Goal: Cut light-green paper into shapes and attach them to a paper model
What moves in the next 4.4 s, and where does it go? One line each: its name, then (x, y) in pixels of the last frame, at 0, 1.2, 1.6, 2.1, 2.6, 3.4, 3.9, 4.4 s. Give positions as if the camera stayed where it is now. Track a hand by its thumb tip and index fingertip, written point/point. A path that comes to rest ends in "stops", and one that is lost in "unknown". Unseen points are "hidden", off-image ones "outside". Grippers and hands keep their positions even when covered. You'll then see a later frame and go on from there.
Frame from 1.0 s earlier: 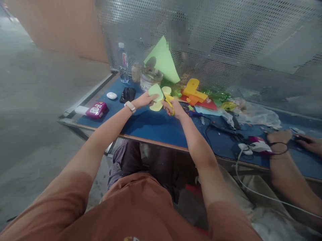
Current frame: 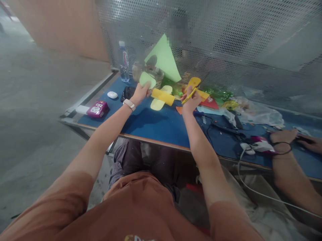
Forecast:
small light-green paper cutout: (147, 80) (146, 80) (151, 84) (159, 93) (162, 96) stops
scissors with red and yellow handles: (192, 94) (169, 103) (162, 116) stops
left hand: (153, 79)/(148, 86) (151, 80)/(146, 88) (158, 85)/(152, 91) (164, 98)/(157, 102) (161, 95)/(157, 100) (160, 95)/(159, 96) (161, 96)/(161, 97) (162, 92)/(158, 97)
right hand: (184, 82)/(180, 89) (160, 108)/(168, 107) (160, 114)/(163, 111) (162, 95)/(163, 101) (160, 96)/(164, 102) unknown

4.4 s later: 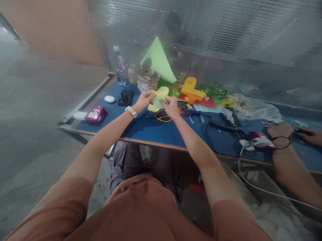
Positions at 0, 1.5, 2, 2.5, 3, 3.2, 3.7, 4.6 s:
left hand: (158, 94)/(154, 99) (162, 100)/(160, 101) (162, 101)/(159, 101) (163, 97)/(158, 102) (163, 95)/(160, 95) stops
right hand: (155, 97)/(162, 104) (157, 98)/(162, 104) (157, 99)/(162, 102) (159, 97)/(163, 99) (164, 92)/(166, 96) (163, 92)/(165, 96) stops

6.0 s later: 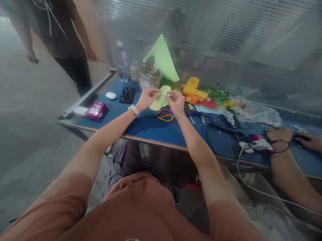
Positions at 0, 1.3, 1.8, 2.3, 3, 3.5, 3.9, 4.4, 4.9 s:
left hand: (162, 94)/(161, 94) (163, 95)/(162, 95) (161, 95)/(161, 93) (163, 94)/(162, 93) (165, 97)/(163, 98) (164, 96)/(161, 99) stops

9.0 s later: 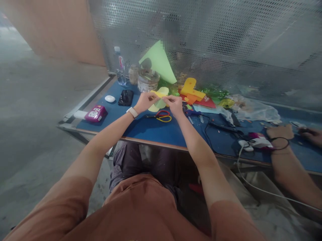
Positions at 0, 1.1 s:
left hand: (160, 98)/(156, 102) (159, 101)/(159, 95)

